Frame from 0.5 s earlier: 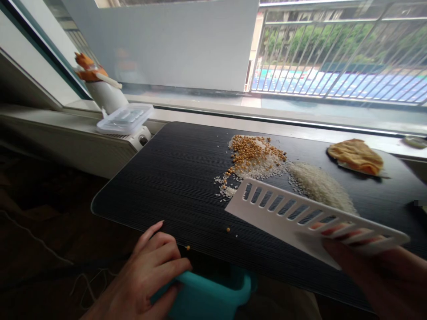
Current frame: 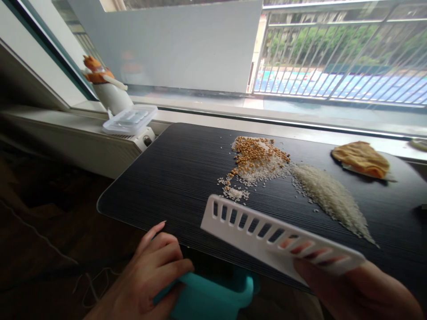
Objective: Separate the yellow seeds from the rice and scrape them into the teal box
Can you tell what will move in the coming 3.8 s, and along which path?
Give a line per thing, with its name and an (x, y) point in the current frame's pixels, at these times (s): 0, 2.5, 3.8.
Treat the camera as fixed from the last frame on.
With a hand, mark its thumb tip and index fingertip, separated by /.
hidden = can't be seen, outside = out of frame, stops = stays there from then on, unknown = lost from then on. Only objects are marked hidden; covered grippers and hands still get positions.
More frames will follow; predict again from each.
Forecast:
white slotted plastic scraper: hidden (308, 233) (320, 191)
teal plastic box: (208, 293) (210, 293) (233, 289)
left hand: (173, 275)/(194, 271) (172, 273)/(196, 269) (193, 277)/(212, 279)

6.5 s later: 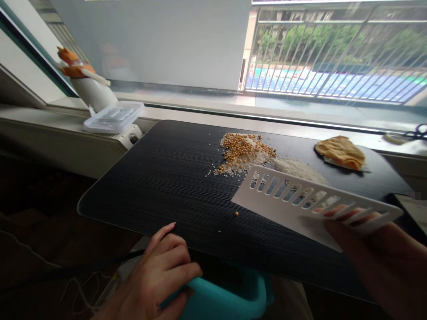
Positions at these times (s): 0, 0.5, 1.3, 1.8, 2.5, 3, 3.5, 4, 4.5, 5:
white slotted plastic scraper: (308, 207) (294, 232) (308, 172) (289, 169) (309, 173) (293, 177) (262, 191) (321, 187) (287, 181) (272, 237)
teal plastic box: (223, 292) (219, 293) (225, 283) (226, 283) (227, 282) (228, 284) (220, 286) (223, 288) (228, 286) (218, 288)
right hand: (325, 224)/(325, 218) (316, 247)/(308, 238) (318, 184)/(318, 181) (305, 181)/(304, 175) (322, 184)/(321, 180) (308, 188)/(307, 184) (283, 203)/(279, 200) (331, 202)/(337, 201) (305, 192)/(303, 187) (297, 238)/(287, 232)

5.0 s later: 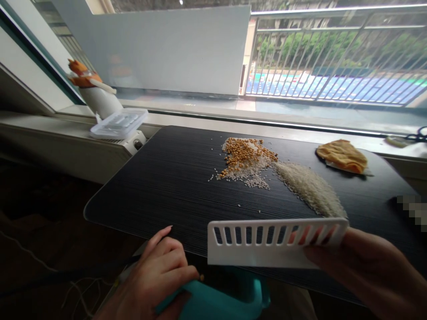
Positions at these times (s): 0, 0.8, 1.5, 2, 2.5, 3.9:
white slotted plastic scraper: (275, 243) (261, 167) (229, 193) (285, 203) (295, 240) (276, 170)
teal plastic box: (222, 295) (220, 287) (215, 291) (199, 293) (227, 297) (225, 290)
left hand: (182, 283)/(199, 283) (180, 281)/(197, 280) (172, 280)/(192, 275) (162, 275)/(182, 272) (180, 285)/(202, 287) (175, 282)/(200, 279)
right hand: (300, 243)/(290, 237) (278, 174)/(277, 178) (252, 200)/(245, 201) (306, 228)/(301, 218) (315, 263)/(308, 247) (290, 179)/(289, 173)

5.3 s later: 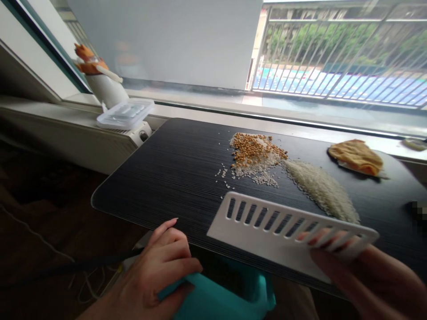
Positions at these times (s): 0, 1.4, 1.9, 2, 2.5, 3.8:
white slotted plastic scraper: (286, 234) (286, 160) (219, 135) (213, 137) (225, 157) (273, 152)
teal plastic box: (223, 290) (233, 280) (217, 275) (215, 273) (209, 274) (211, 276)
left hand: (182, 272)/(202, 274) (187, 269)/(206, 270) (172, 272)/(194, 272) (169, 271)/(193, 269) (167, 265)/(190, 262) (172, 264)/(192, 262)
right hand: (298, 250)/(291, 242) (303, 167)/(298, 164) (236, 135)/(232, 139) (232, 135)/(228, 141) (248, 152)/(242, 155) (290, 161)/(285, 160)

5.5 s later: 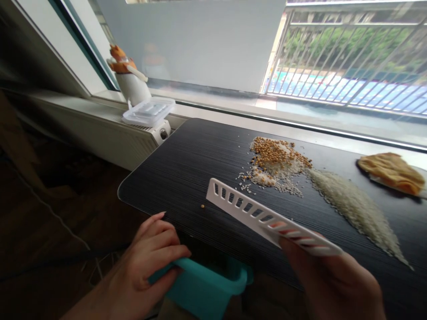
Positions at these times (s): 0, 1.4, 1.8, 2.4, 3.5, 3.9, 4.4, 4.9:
white slotted plastic scraper: (266, 218) (360, 214) (323, 190) (336, 194) (282, 226) (313, 180) (294, 174) (288, 172)
teal plastic box: (204, 280) (237, 287) hidden hidden (214, 288) (236, 295) stops
left hand: (171, 256)/(191, 257) outside unknown
right hand: (282, 245)/(272, 233) (403, 251)/(373, 235) (354, 210)/(336, 206) (372, 217)/(354, 209) (317, 240)/(297, 230) (338, 197)/(326, 193) (321, 188)/(307, 184) (316, 181)/(303, 180)

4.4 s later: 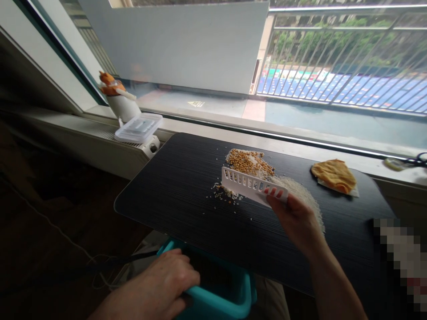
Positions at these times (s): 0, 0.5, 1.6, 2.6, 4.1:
white slotted plastic scraper: (253, 186) (247, 185) (234, 199) (277, 265) (264, 184)
teal plastic box: (208, 278) (208, 279) (201, 279) (224, 294) (212, 284)
left hand: (171, 299)/(183, 304) (174, 298)/(182, 303) (167, 294)/(173, 300) (191, 311)/(193, 311) (176, 301)/(182, 305)
right hand: (268, 197)/(262, 193) (264, 192)/(258, 190) (252, 206)/(245, 204) (305, 268)/(293, 257) (277, 196)/(275, 196)

